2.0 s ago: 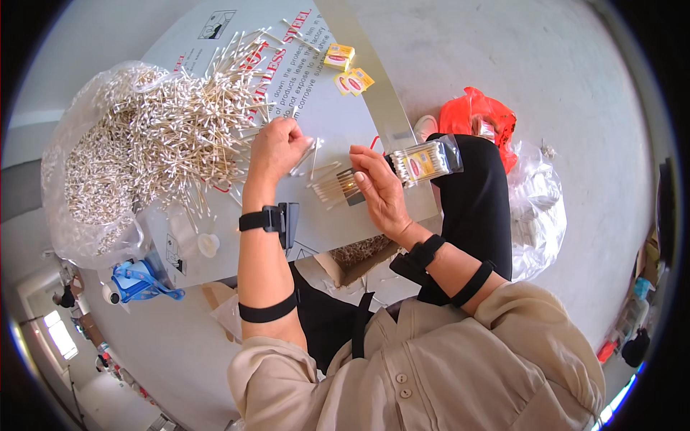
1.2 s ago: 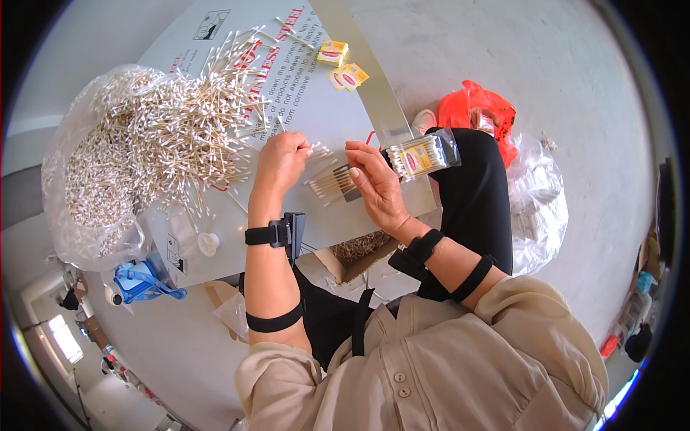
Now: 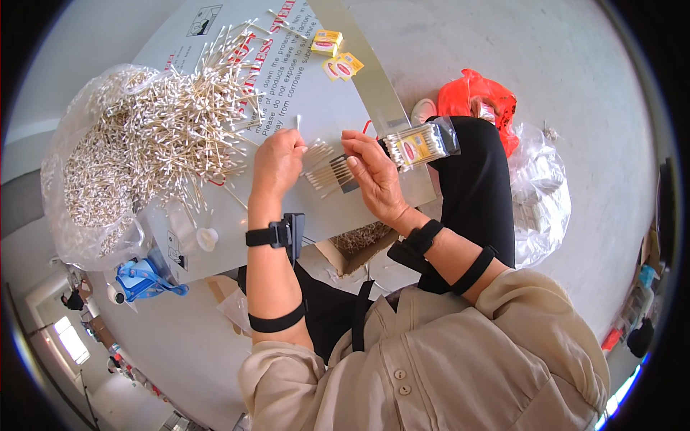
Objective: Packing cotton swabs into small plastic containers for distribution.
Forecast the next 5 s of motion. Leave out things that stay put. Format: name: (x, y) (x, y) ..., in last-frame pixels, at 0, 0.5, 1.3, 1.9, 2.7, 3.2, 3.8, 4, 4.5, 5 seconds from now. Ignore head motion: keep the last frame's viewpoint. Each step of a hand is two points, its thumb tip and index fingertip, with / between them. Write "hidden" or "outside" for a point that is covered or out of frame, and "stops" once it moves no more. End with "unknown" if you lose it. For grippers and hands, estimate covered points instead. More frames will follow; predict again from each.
bunch of cotton swabs: (316, 154) (316, 154) (316, 154) (323, 160) (331, 174) (333, 173) (332, 172) (331, 173) (341, 169) (342, 169)
left hand: (299, 149)/(296, 147) (294, 139)/(288, 140) (288, 165)/(287, 159) (302, 151)/(304, 145) (287, 186)/(273, 161) (337, 185)/(296, 150) (305, 163)/(281, 140) (301, 160)/(285, 136) (361, 193)/(321, 154) unknown

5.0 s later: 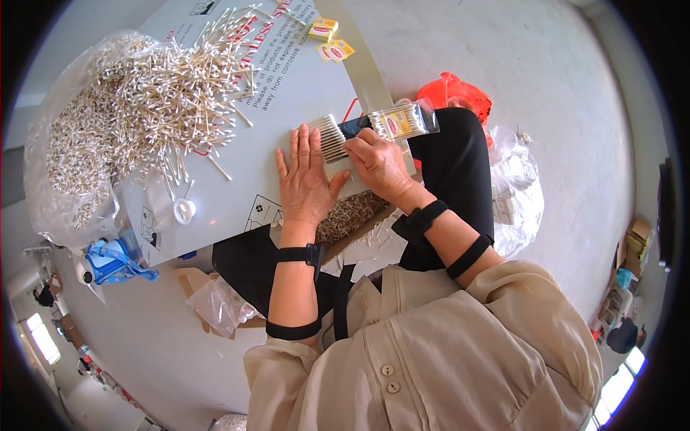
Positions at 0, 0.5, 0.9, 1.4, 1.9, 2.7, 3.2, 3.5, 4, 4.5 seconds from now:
right hand: (352, 152)/(350, 150) (350, 148)/(350, 147) (345, 140)/(345, 138) (344, 138)/(344, 138) (342, 132)/(341, 133) (324, 110)/(329, 109) (352, 165)/(334, 135) (354, 154)/(333, 134) (390, 134)/(395, 94) (388, 137)/(392, 100)

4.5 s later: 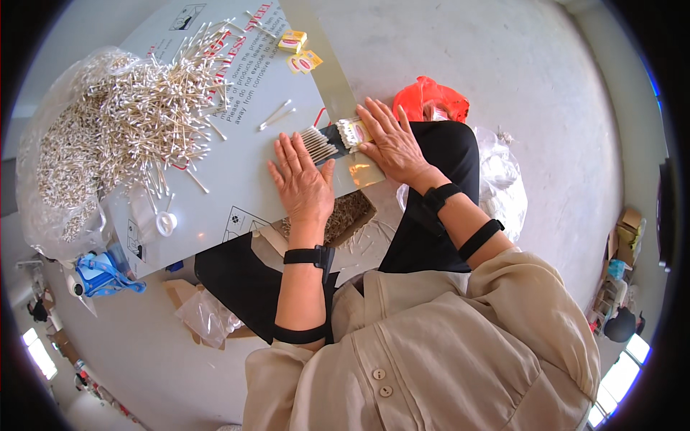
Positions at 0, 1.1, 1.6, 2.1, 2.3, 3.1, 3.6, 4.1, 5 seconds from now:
clear swab packet with yellow label: (361, 131) (361, 132) (369, 128) (372, 126) (373, 126) (376, 124) stops
right hand: (359, 145)/(361, 107) (357, 145)/(358, 108) (385, 112)/(378, 100) (377, 116)/(372, 103) (380, 118)/(378, 106) (393, 103)/(364, 96) (389, 108)/(374, 100) (375, 114)/(372, 102) (380, 109)/(375, 101)

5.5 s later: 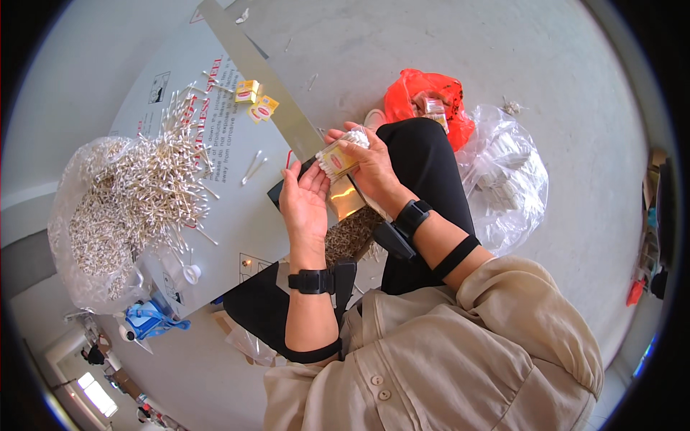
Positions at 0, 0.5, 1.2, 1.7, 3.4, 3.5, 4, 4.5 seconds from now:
left hand: (281, 169)/(299, 161) (292, 196)/(302, 174) (296, 179)/(292, 159) (293, 180)/(290, 163) (276, 168)/(296, 160) (278, 167)/(299, 159) (287, 167)/(305, 162) (282, 164)/(300, 154)

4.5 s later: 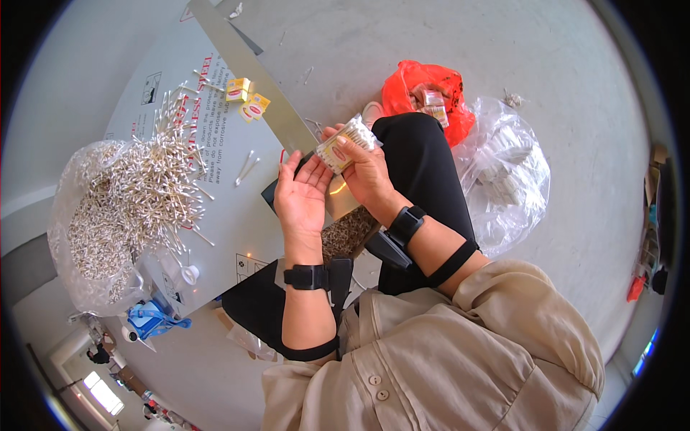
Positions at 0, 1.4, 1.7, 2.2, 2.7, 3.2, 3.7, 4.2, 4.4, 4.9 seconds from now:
clear swab packet with yellow label: (345, 145) (347, 145) (351, 140) (356, 138) (344, 144) (346, 143) (345, 145) (353, 138) (356, 137) (369, 143)
left hand: (275, 164)/(295, 152) (287, 158)/(310, 152) (366, 176)/(335, 140) (378, 172)/(343, 131) (279, 164)/(300, 153) (290, 146)/(308, 144) (290, 151)/(305, 150) (369, 174)/(333, 136) (369, 172)/(336, 135) (331, 171)/(326, 139)
right hand: (339, 141)/(339, 126) (336, 143)/(339, 123) (377, 117)/(350, 117) (384, 121)/(339, 122) (351, 126)/(347, 117) (349, 128)/(346, 119) (347, 133)/(344, 120) (352, 132)/(336, 123) (346, 134)/(335, 125) (380, 124)/(368, 121)

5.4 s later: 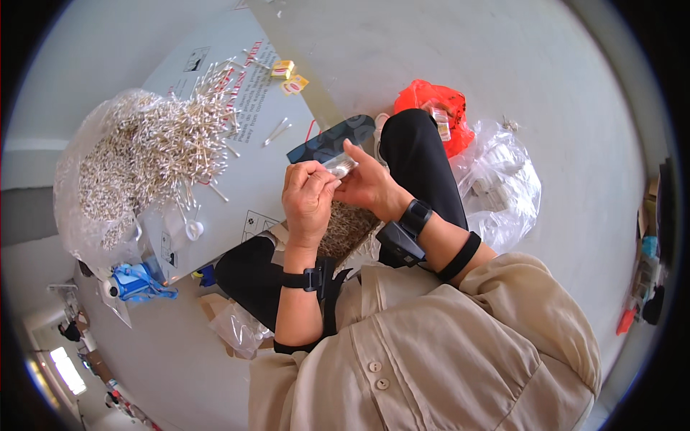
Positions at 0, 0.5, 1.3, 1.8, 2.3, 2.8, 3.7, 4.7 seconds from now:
clear swab packet with yellow label: (340, 167) (328, 172) (319, 179) (319, 181) (321, 182) (318, 183) (314, 190) (318, 183)
left hand: (337, 183)/(333, 177) (319, 181)/(322, 167) (317, 192)/(323, 171) (315, 193)/(314, 182) (313, 195)/(313, 177) (305, 195)/(305, 186) (323, 195)/(316, 182) (315, 192)/(308, 183)
right hand: (344, 143)/(329, 154) (336, 176)/(329, 160) (331, 174)/(326, 167) (334, 173)/(330, 170) (336, 173)/(335, 170) (335, 174)/(336, 172) (314, 188)/(326, 183) (331, 182)/(326, 172)

